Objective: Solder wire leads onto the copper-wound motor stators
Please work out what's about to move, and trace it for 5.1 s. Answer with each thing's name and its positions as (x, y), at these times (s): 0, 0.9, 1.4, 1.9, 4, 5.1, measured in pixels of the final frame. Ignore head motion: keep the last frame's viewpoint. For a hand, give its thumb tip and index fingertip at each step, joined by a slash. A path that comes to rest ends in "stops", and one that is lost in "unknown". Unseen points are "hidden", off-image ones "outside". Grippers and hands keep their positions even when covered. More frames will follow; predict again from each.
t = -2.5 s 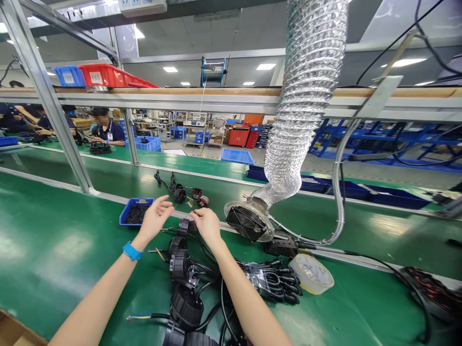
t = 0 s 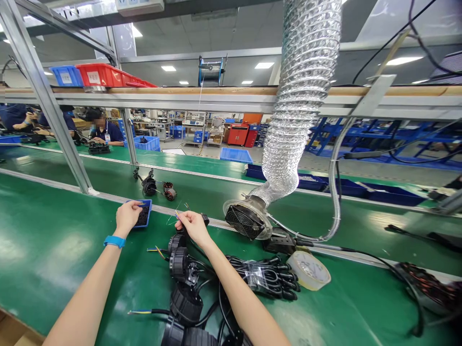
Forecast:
black round motor housing with cable: (202, 221) (203, 221) (204, 220) (204, 220) (214, 221) (204, 220)
left hand: (141, 207)/(141, 205) (173, 211)/(172, 202) (175, 213)/(174, 203) (173, 212)/(171, 201) (179, 210)/(175, 204) (177, 212)/(179, 210)

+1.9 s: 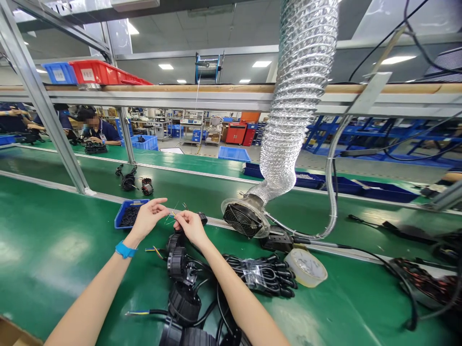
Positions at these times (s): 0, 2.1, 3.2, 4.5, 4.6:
black round motor housing with cable: (201, 219) (212, 220) (202, 219) (211, 220) (211, 220)
left hand: (170, 211)/(168, 200) (177, 210)/(173, 204) (175, 212)/(176, 209) (139, 214)/(134, 215) (140, 215)/(135, 215)
right hand: (174, 214)/(176, 220) (172, 216)/(173, 224) (175, 213)/(175, 221) (170, 224)/(168, 215) (161, 242)/(158, 238)

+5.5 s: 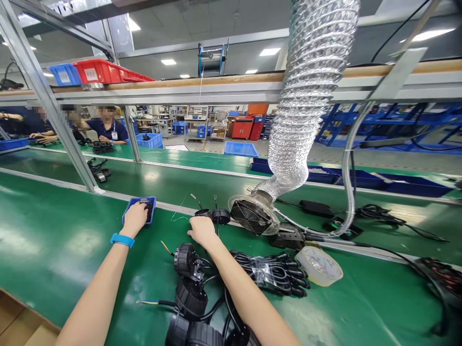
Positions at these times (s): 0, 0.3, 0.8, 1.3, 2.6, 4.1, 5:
left hand: (146, 208)/(146, 209) (147, 210)/(149, 211) (145, 208)/(148, 207) (146, 204)/(145, 203) (147, 204)/(149, 203) (169, 213)/(167, 206) (171, 211)/(166, 206)
right hand: (191, 232)/(192, 228) (191, 235)/(183, 231) (183, 239)/(182, 236) (175, 227)/(175, 233) (174, 224)/(172, 226) (174, 220)/(174, 224) (175, 220)/(175, 224)

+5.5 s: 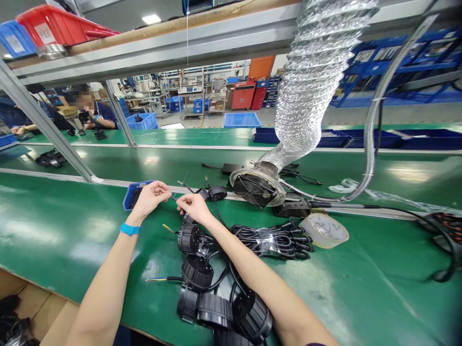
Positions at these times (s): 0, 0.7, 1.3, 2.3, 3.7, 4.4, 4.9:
black round motor housing with cable: (202, 195) (203, 195) (203, 195) (203, 196) (198, 207) (203, 195) (203, 195)
left hand: (173, 194)/(168, 190) (160, 190)/(162, 186) (169, 193)/(169, 198) (173, 194)/(171, 201) (164, 187)/(164, 188) (150, 196)/(149, 199) (149, 196)/(149, 198)
right hand: (176, 202)/(177, 206) (177, 202)/(177, 206) (177, 203)/(176, 207) (177, 203)/(176, 207) (195, 193)/(195, 182) (167, 242)/(162, 235) (172, 220)/(179, 226)

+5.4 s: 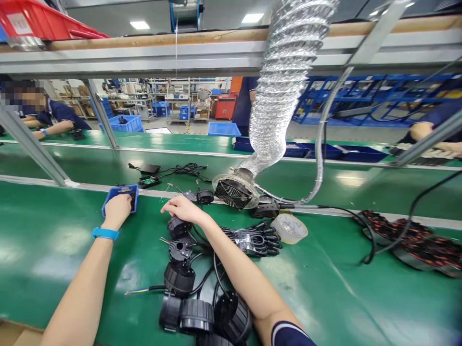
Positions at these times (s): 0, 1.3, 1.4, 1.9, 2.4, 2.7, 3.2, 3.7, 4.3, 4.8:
left hand: (129, 198)/(130, 202) (125, 193)/(127, 192) (125, 194)/(127, 193) (159, 194)/(159, 195) (160, 193)/(160, 194) (161, 194)/(160, 194) (163, 195)/(161, 196) (161, 194)/(160, 194) (162, 194)/(161, 195) (163, 198)/(163, 197)
right hand: (163, 208)/(161, 214) (165, 204)/(164, 209) stops

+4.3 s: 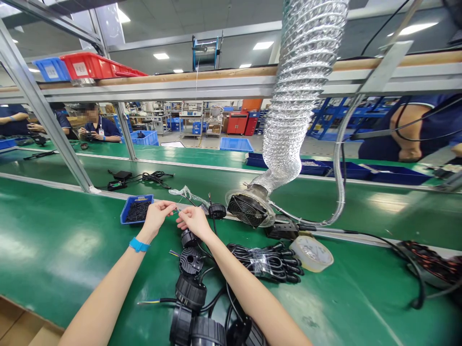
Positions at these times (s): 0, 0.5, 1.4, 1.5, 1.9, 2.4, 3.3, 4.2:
black round motor housing with cable: (188, 238) (189, 238) (193, 237) (193, 238) (214, 220) (213, 233) stops
black round motor housing with cable: (191, 262) (191, 262) (191, 262) (191, 262) (191, 262) (190, 262) (188, 241) (190, 240)
left hand: (177, 205)/(176, 206) (178, 209)/(177, 208) (187, 218)/(186, 210) (187, 217)/(187, 208) (177, 248)/(180, 245) (173, 261)/(177, 256) (142, 207)/(141, 207) (138, 209)/(142, 210)
right hand: (177, 212)/(179, 217) (176, 213)/(179, 218) (187, 224)/(181, 210) (189, 223)/(183, 208) (216, 208)/(215, 191) (178, 253)/(180, 235) (172, 227)/(170, 234) (163, 237)/(167, 242)

